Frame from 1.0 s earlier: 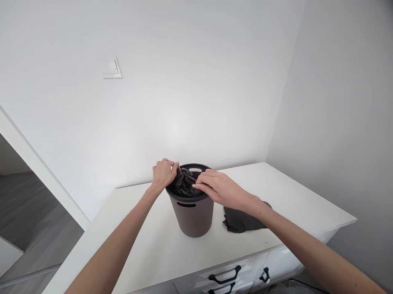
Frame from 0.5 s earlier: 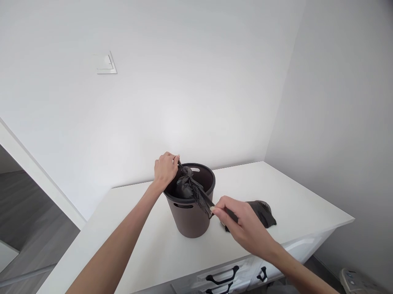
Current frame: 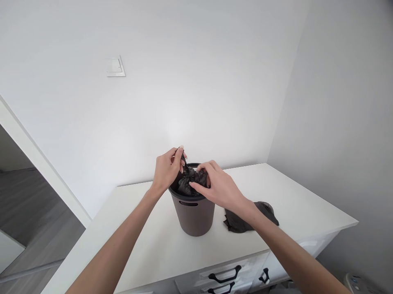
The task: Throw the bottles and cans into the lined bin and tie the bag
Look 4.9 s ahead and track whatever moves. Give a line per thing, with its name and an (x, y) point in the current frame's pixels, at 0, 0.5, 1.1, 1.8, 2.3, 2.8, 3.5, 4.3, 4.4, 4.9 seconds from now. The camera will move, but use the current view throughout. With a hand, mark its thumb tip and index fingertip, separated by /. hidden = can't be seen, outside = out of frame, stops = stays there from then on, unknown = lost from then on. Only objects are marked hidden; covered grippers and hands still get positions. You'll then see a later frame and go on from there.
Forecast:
filled black trash bag: (191, 182) (191, 176) (246, 158) (239, 181) (243, 184) (247, 187) stops
left hand: (184, 148)/(185, 161) (153, 159)/(160, 157) (148, 220)/(149, 223) (151, 222)/(151, 225) (150, 224)/(151, 226) (149, 230)/(149, 232) (149, 236)/(150, 236) stops
right hand: (196, 183)/(200, 177) (192, 154)/(197, 161) (266, 136)/(270, 145) (254, 174)/(259, 175) unknown

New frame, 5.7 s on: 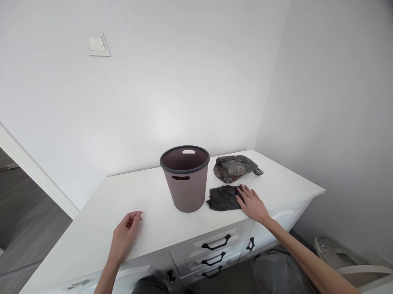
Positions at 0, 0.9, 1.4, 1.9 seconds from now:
empty black bin liner: (228, 198) (208, 235) (194, 242) (190, 248)
left hand: (140, 213)/(141, 216) (188, 249)/(183, 218) (174, 236)/(182, 227) (173, 233)/(171, 249)
right hand: (238, 197)/(237, 188) (228, 228)/(214, 224) (224, 237)/(227, 220) (213, 258)/(216, 264)

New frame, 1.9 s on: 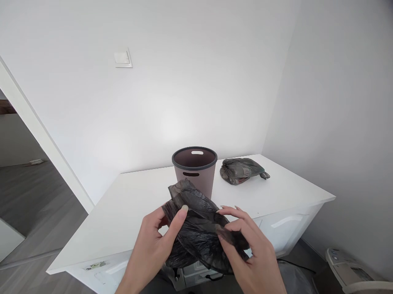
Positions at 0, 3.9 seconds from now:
empty black bin liner: (200, 228) (192, 172)
left hand: (188, 210)/(185, 226) (179, 148)/(174, 131)
right hand: (220, 234)/(223, 240) (194, 169)/(186, 167)

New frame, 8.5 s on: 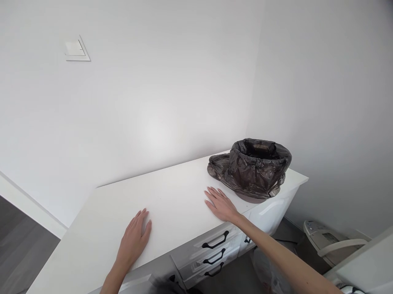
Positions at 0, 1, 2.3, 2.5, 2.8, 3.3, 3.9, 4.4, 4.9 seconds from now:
filled black trash bag: (219, 167) (219, 167) (219, 167) (219, 167) (219, 167) (219, 167) (219, 163) (208, 168) (206, 173)

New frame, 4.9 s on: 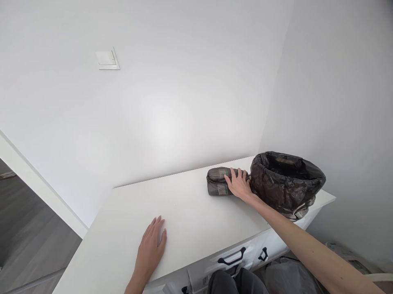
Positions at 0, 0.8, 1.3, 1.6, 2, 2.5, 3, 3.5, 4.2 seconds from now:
filled black trash bag: (225, 181) (204, 190) (204, 193) (202, 194) (203, 199) (205, 200) (205, 203) (208, 202) (207, 200)
left hand: (164, 232)/(165, 221) (165, 231)/(166, 221) (165, 231)/(166, 221) (165, 231)/(166, 222) (195, 226)/(197, 218) (199, 220)/(200, 222) (189, 220)/(191, 221) (193, 218)/(193, 220) (202, 223)/(198, 223)
right hand: (226, 176)/(231, 169) (228, 199)/(224, 195) (230, 201)/(220, 197) (218, 209)/(214, 201) (211, 225)/(210, 216) (220, 227)/(218, 222) (223, 214)/(223, 217) (222, 223)/(218, 210) (213, 215)/(213, 220)

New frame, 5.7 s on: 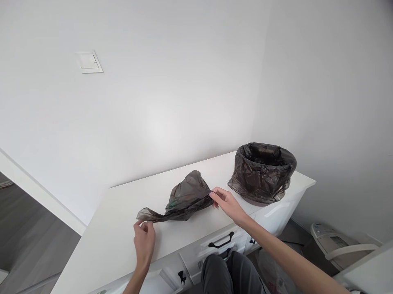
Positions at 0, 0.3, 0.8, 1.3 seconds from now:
left hand: (152, 222)/(147, 220) (157, 227)/(155, 217) (174, 219)/(171, 211) (174, 203)/(167, 199)
right hand: (210, 192)/(213, 200) (209, 195)/(206, 199) (218, 190)/(219, 192) (218, 191)/(219, 194)

